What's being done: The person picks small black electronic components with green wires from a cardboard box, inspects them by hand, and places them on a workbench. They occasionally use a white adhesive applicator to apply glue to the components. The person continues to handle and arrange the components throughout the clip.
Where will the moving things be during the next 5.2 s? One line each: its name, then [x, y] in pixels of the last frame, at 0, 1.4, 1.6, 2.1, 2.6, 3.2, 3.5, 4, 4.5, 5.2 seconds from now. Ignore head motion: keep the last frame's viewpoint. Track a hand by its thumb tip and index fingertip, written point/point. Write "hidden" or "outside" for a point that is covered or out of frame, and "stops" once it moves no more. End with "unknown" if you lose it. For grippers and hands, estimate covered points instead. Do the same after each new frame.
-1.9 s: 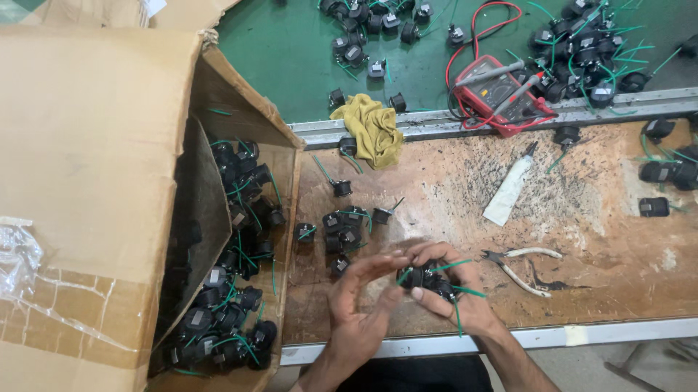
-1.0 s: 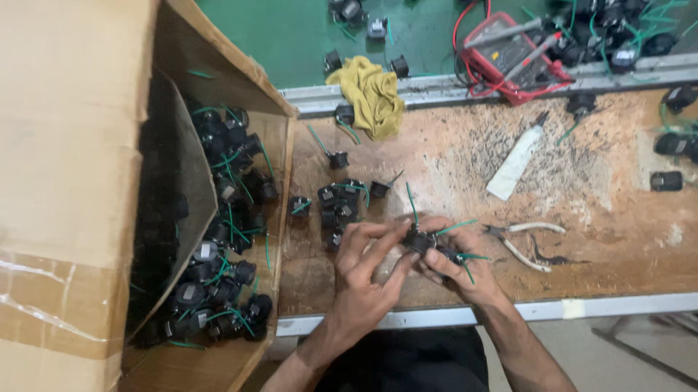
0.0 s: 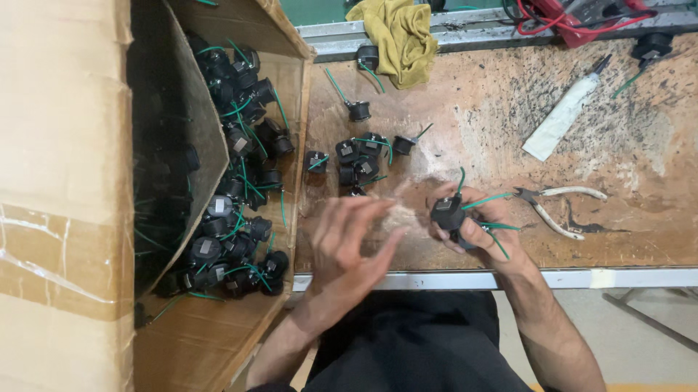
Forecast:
black component with green wire: hidden [389, 206] [403, 209] [421, 187] [425, 189] [421, 195] [430, 199] [456, 193] [457, 213] [460, 207]
black component with green wire: [348, 175] [348, 175] [348, 175] [348, 175] [348, 175] [348, 175] [348, 175] [348, 175] [359, 180] [413, 175]
left hand: [401, 226]/[385, 197] [392, 218]/[384, 194] [405, 222]/[397, 195] [418, 204]/[415, 166] [435, 210]/[421, 171] [437, 210]/[419, 179] [432, 210]/[426, 180] [427, 214]/[417, 185] [364, 196]/[352, 171] [391, 175]/[411, 150]
right hand: [469, 229]/[437, 205] [473, 229]/[465, 218] [467, 223]/[464, 214] [467, 221]/[462, 207] [472, 220]/[462, 206] [471, 220]/[461, 206] [468, 222]/[458, 204] [472, 208]/[451, 186] [499, 208]/[448, 190] [502, 200]/[451, 186]

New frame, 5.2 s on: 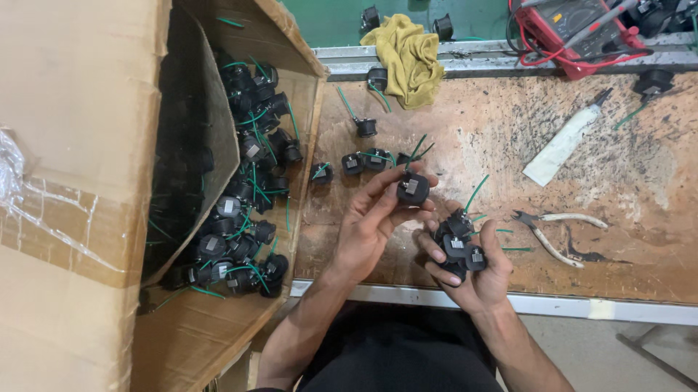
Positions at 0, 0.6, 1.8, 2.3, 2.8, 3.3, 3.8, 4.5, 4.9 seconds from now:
bunch of black components with green wires: [459, 245] [458, 245] [457, 245] [662, 215] hidden hidden hidden hidden hidden
black component with green wire: [412, 189] [400, 196] [406, 204] [393, 223] [434, 241] [444, 244] [436, 252] [390, 234] [409, 240]
black component with green wire: [365, 179] [365, 179] [365, 179] [365, 179] [365, 179] [365, 179] [365, 179] [401, 205] [485, 254]
left hand: [392, 189]/[413, 167] [380, 187]/[411, 166] [382, 193]/[424, 190] [374, 214]/[407, 218] [417, 228]/[432, 221] [427, 243]/[431, 234] [435, 261]/[425, 242] [407, 251]/[395, 220] [420, 260]/[411, 223]
right hand: [501, 222]/[452, 204] [498, 222]/[450, 203] [491, 228]/[452, 208] [623, 210]/[658, 188] [439, 262]/[448, 222] [444, 257]/[451, 231] [436, 257]/[442, 239] [441, 212]/[437, 201] [470, 237]/[468, 229]

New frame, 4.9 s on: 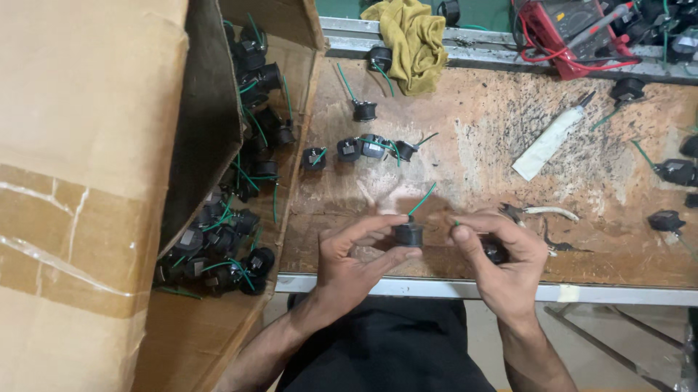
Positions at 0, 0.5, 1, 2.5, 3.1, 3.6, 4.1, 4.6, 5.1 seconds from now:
black component with green wire: [408, 234] [416, 237] [419, 242] [415, 251] [422, 255] [420, 254] [425, 250] [415, 245] [402, 237]
black component with green wire: [493, 250] [482, 259] [482, 256] [491, 275] [490, 285] [495, 282] [496, 280] [497, 278] [479, 244]
left hand: [414, 253]/[406, 216] [419, 255]/[414, 225] [417, 262]/[417, 234] [413, 269]/[409, 236] [414, 271]/[416, 244] [415, 270]/[414, 240] [419, 269]/[420, 243] [414, 263]/[412, 231] [399, 255]/[396, 224]
right hand: [460, 230]/[458, 222] [436, 246]/[437, 236] [437, 248]/[441, 249] [440, 255]/[449, 248] [436, 260]/[452, 257] [443, 262]/[455, 257] [438, 267]/[451, 260] [450, 260]/[457, 251] [450, 257]/[482, 190]

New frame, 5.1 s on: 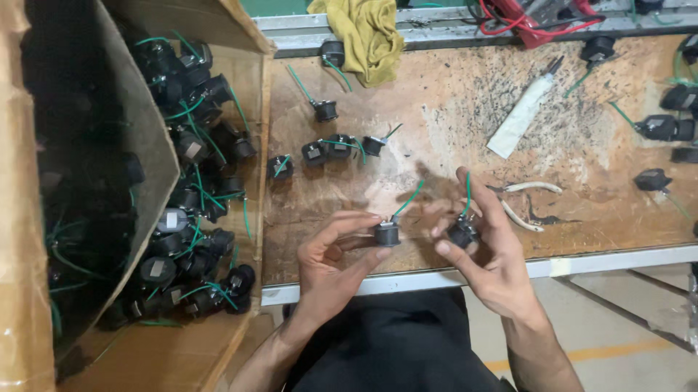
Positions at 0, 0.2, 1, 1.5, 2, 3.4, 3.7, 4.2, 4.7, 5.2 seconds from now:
black component with green wire: [386, 233] [387, 235] [402, 231] [394, 228] [390, 228] [390, 218] [389, 219] [391, 224] [394, 227] [400, 228]
black component with green wire: [461, 232] [461, 227] [630, 197] stops
black component with green wire: [373, 145] [373, 145] [373, 145] [373, 145] [373, 145] [379, 150] [365, 160] [453, 236] [453, 246] [464, 240]
white adhesive tube: [521, 114] [521, 114] [528, 111] [524, 126] stops
white-handled cutting pliers: [520, 200] [520, 200] [520, 200] [520, 200] [514, 210] [508, 216] stops
left hand: [385, 252]/[378, 221] [386, 253]/[378, 222] [401, 252]/[383, 236] [388, 245]/[385, 215] [391, 248]/[374, 227] [391, 239]/[369, 219] [391, 240]/[370, 221] [398, 244]/[373, 227] [396, 247]/[379, 237] [402, 250]/[379, 236]
right hand: [437, 247]/[461, 174] [439, 243]/[468, 175] [533, 158]/[510, 120] [527, 157]/[511, 121] [492, 194]/[493, 182] [408, 149]/[407, 126] [404, 145]/[401, 136] [421, 223]/[427, 213] [410, 231]/[420, 221] [422, 226]/[429, 220]

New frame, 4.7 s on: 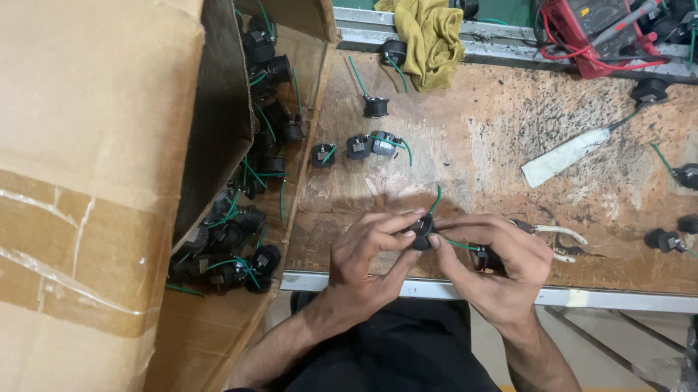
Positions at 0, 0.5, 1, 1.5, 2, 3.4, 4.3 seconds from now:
black component with green wire: [422, 232] [426, 234] [428, 240] [431, 245] [425, 247] [429, 251] [431, 252]
black component with green wire: [490, 259] [499, 255] [497, 272] [504, 273] [500, 284] [502, 283] [508, 290]
left hand: [420, 252]/[407, 239] [424, 256]/[405, 238] [425, 259]/[407, 244] [425, 263]/[413, 240] [421, 266]/[418, 233] [424, 269]/[422, 239] [426, 269]/[426, 236]
right hand: [438, 239]/[450, 230] [449, 236]/[457, 230] [445, 244]/[456, 236] [453, 246]/[464, 238] [450, 255]/[461, 243] [456, 255]/[462, 242] [463, 257]/[470, 246]

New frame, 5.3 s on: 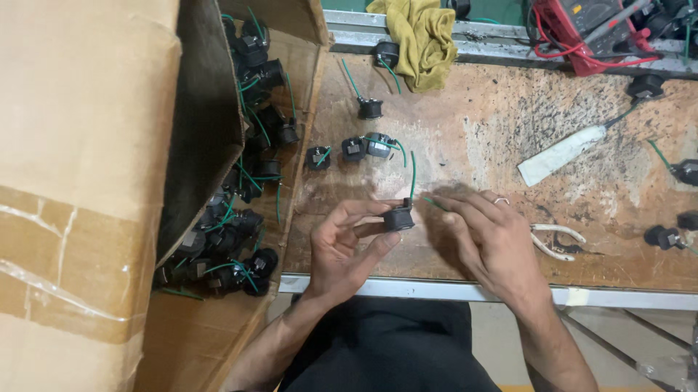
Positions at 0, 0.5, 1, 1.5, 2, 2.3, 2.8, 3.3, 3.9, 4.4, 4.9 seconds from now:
black component with green wire: [398, 219] [408, 219] [414, 217] [417, 222] [416, 221] [414, 229] [407, 228] [405, 236] [437, 262] hidden hidden
black component with green wire: [490, 238] [485, 216] [485, 216] [485, 216] [485, 216] [485, 216] [485, 216] [485, 216] [485, 216] [485, 216] hidden
white adhesive tube: [563, 155] [568, 158] [513, 287] [509, 287] [506, 288] [502, 289] [493, 293] [520, 259] [498, 244] [610, 204] [573, 154]
left hand: [398, 240]/[389, 211] [405, 239]/[390, 218] [413, 239]/[394, 223] [418, 242]/[398, 230] [417, 241]/[399, 229] [416, 244]/[405, 220] [416, 246]/[406, 219] [413, 248]/[401, 226] [427, 277]/[424, 236] [369, 297]/[380, 264] [384, 262]/[384, 230]
right hand: [457, 213]/[448, 198] [580, 184]/[579, 147] [519, 290]/[527, 274] [511, 283]/[521, 271] [507, 287]/[516, 275] [503, 288]/[514, 275] [491, 290]/[503, 276] [529, 260]/[537, 246] [515, 243]/[497, 230] [587, 216]/[616, 202] [448, 180]/[439, 128]

